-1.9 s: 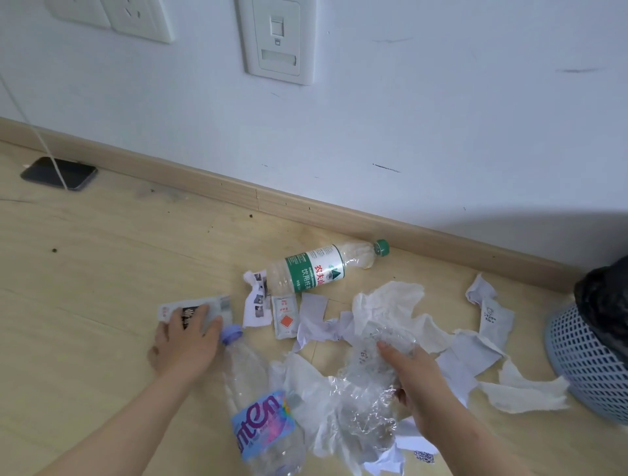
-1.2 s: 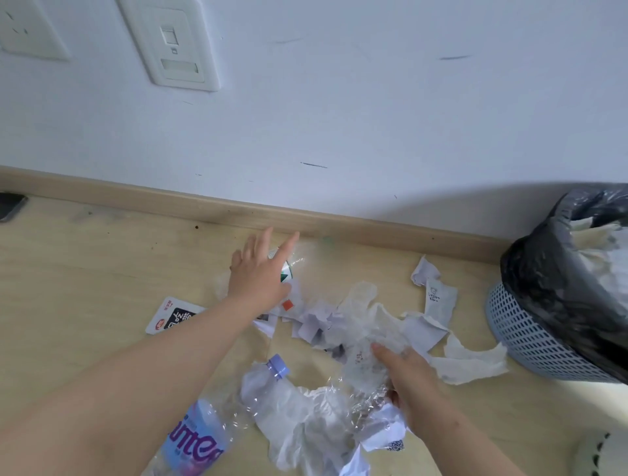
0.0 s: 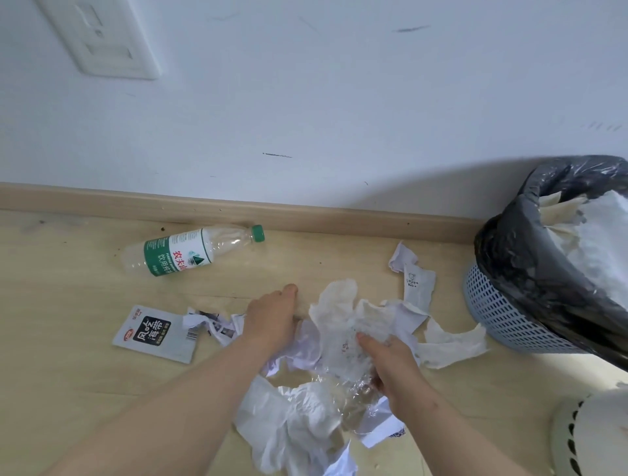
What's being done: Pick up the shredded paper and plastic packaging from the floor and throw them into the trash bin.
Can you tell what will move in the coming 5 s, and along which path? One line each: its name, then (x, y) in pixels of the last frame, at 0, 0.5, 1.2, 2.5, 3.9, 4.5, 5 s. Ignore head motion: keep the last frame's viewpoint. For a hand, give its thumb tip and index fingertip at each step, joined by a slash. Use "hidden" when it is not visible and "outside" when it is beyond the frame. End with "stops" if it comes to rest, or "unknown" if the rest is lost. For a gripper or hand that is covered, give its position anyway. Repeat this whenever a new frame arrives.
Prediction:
clear plastic wrapper: (347, 361) (408, 357) outside outside stops
yellowish folded scrap: (303, 302) (300, 321) (307, 342) (371, 395) (369, 306) (441, 263) (496, 248)
thin white tissue: (336, 306) (336, 306) (336, 306) (350, 338) (380, 316) stops
left hand: (288, 313)/(293, 292) (301, 325)/(292, 326) (308, 340)/(301, 342) (322, 358)/(331, 339) (329, 307)/(322, 308) (366, 308)/(368, 312) (379, 312)/(385, 314)
right hand: (356, 333)/(359, 335) (404, 326)/(408, 323) (535, 239)/(537, 265) (381, 384)/(389, 389) (396, 324)/(392, 316) (451, 258)/(440, 274) (555, 229)/(547, 207)

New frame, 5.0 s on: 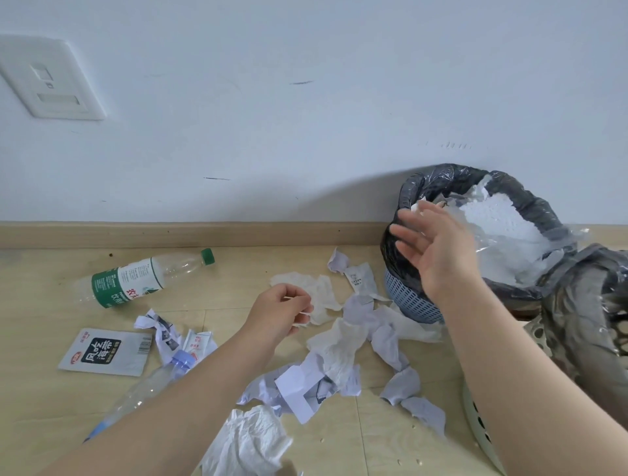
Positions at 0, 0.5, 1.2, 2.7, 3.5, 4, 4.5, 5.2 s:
yellowish folded scrap: (397, 240) (437, 224) stops
large crinkled white tissue: (247, 444) (247, 444) (234, 470) outside outside outside outside outside
crumpled lavender paper scrap: outside outside outside outside outside outside outside (307, 466)
paper piece with printed picture: (299, 385) (299, 385) (299, 385) (262, 330) (248, 338) stops
left hand: (307, 297)/(310, 297) outside/(308, 452) (295, 426)/(305, 390) (260, 380)/(269, 343) (268, 383)/(304, 356) (266, 416)/(278, 401) (311, 347)/(320, 348) outside/(292, 444)
right hand: (418, 216)/(413, 202) (381, 383)/(381, 338) (368, 394)/(374, 354) (336, 367)/(324, 358) (350, 340)/(355, 355) (360, 364)/(360, 357) (308, 330)/(303, 334) (318, 451)/(324, 440)

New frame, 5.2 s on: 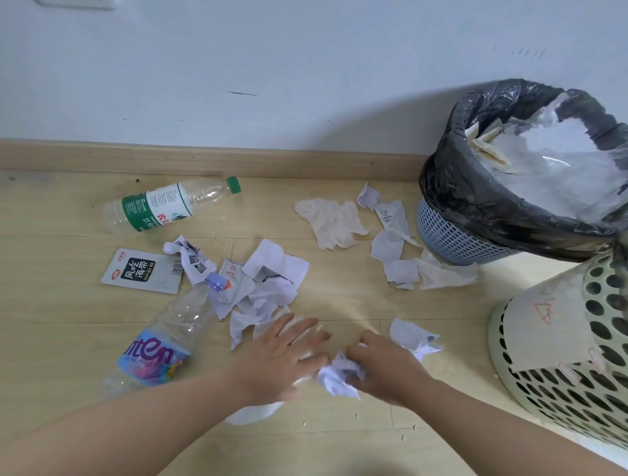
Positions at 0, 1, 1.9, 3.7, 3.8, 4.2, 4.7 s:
large crinkled white tissue: (260, 404) (288, 359) stops
crumpled lavender paper scrap: (339, 375) (402, 345) (440, 303) (438, 293) (439, 291) (435, 275) (400, 282)
crumpled lavender paper scrap: (414, 338) (401, 359) (419, 340) (405, 318) (400, 319) (384, 301) (377, 324)
left hand: (290, 401)/(318, 360) (329, 343)/(352, 334) (368, 293)/(386, 263) (314, 264)/(329, 258) (316, 256)/(325, 256) (326, 261)/(333, 264) (330, 284)/(327, 282)
right hand: (342, 368)/(348, 360) (395, 345)/(387, 326) (421, 311)/(421, 298) (425, 305)/(416, 279) (425, 307)/(415, 278) (413, 287)/(409, 270) (383, 291)/(386, 271)

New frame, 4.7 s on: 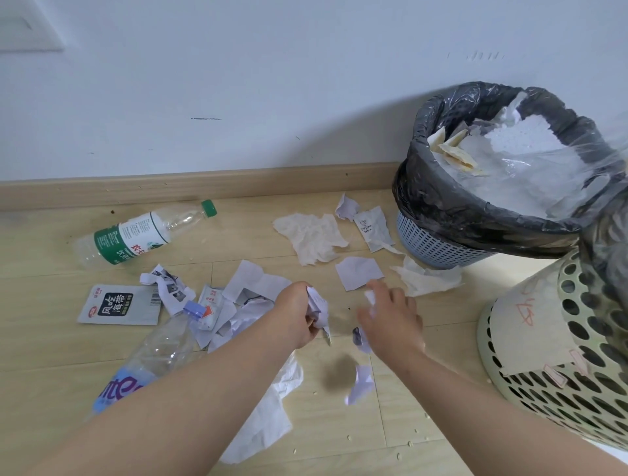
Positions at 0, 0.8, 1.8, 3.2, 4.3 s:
large crinkled white tissue: (267, 407) (267, 407) (267, 407) (267, 407) (241, 396)
crumpled lavender paper scrap: (370, 299) (397, 333) (389, 330) (496, 70) (462, 134)
crumpled lavender paper scrap: (362, 339) hidden hidden (495, 71) hidden
left hand: (312, 302)/(306, 300) outside/(397, 460) (355, 383)/(352, 400) (317, 193)/(317, 190) (225, 340)/(244, 325)
right hand: (365, 304)/(368, 282) (398, 337)/(388, 325) (392, 339)/(381, 330) (484, 101)/(501, 67) (261, 444)/(243, 399)

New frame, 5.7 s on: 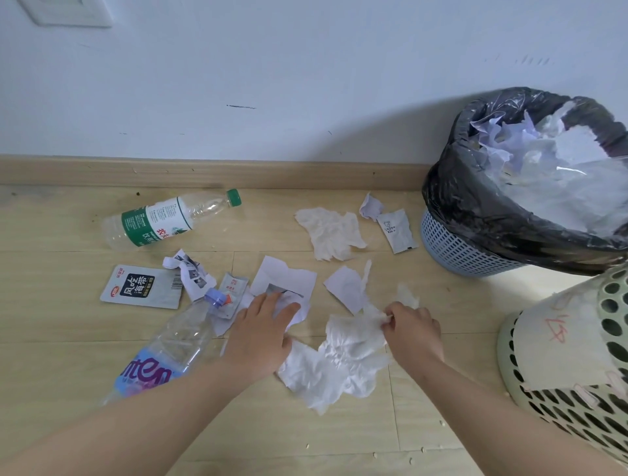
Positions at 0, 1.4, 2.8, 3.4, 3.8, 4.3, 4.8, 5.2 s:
thin white tissue: (331, 232) (331, 232) (331, 232) (331, 229) (324, 251) (348, 269) (342, 254) (396, 178)
large crinkled white tissue: (336, 361) (339, 302) (336, 342) (364, 324) (364, 323) (376, 286) (342, 254) (397, 177)
torn white tissue strip: (397, 302) (361, 298) (343, 335) (368, 318) (369, 314) (380, 290) (342, 254) (397, 177)
left hand: (283, 350)/(292, 312) (310, 302)/(313, 296) (300, 331)/(314, 317) (327, 274)/(332, 256) (320, 272)/(325, 274) (365, 297)/(366, 280) (343, 259)/(355, 263) (407, 202)/(423, 199)
right hand: (390, 314)/(386, 308) (359, 302)/(368, 300) (352, 334)/(345, 319) (378, 315)/(371, 312) (379, 313)/(372, 313) (342, 276)/(337, 271) (334, 269)/(332, 265) (400, 218)/(393, 209)

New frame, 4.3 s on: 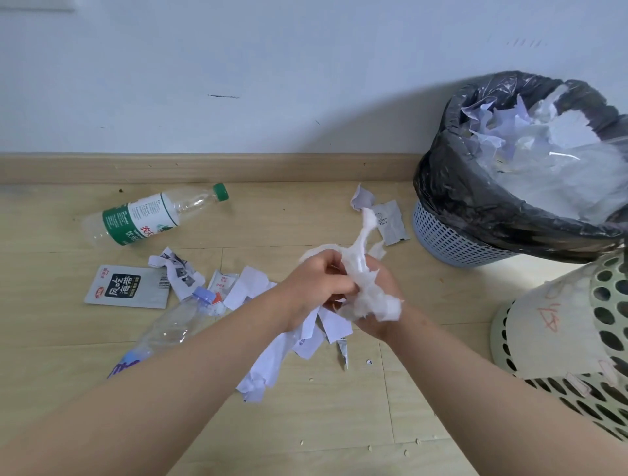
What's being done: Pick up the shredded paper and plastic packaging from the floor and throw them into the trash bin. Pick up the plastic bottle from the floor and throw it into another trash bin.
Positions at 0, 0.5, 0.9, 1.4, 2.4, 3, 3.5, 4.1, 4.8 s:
purple-label plastic bottle: (157, 339) (157, 339) (157, 339) (157, 339) (157, 339) (157, 339) (119, 356) (226, 214) (286, 231)
thin white tissue: (339, 263) (332, 248) (386, 167) (484, 146) (497, 146) stops
large crinkled white tissue: (367, 280) (332, 248) (385, 168) (482, 147) (497, 146) stops
torn white tissue strip: (371, 285) (332, 248) (387, 167) (488, 145) hidden hidden hidden hidden hidden
flat lavender paper scrap: (334, 324) (334, 324) (334, 324) (334, 324) (334, 324) (334, 324) (369, 287) (380, 285) (380, 285)
left hand: (356, 292)/(357, 274) (333, 253)/(346, 257) (397, 193)/(413, 189) (466, 159)/(482, 141) (371, 165)/(386, 147) (215, 300)/(221, 280) (226, 279)/(223, 260) (208, 221)/(206, 229) (232, 244)/(237, 239)
right hand: (332, 271)/(327, 266) (324, 265)/(322, 260) (390, 210)/(383, 201) (509, 161)/(495, 162) (439, 127)/(423, 105) (271, 410)/(250, 378) (297, 352)/(299, 324) (308, 267)/(298, 277) (312, 265)/(331, 258)

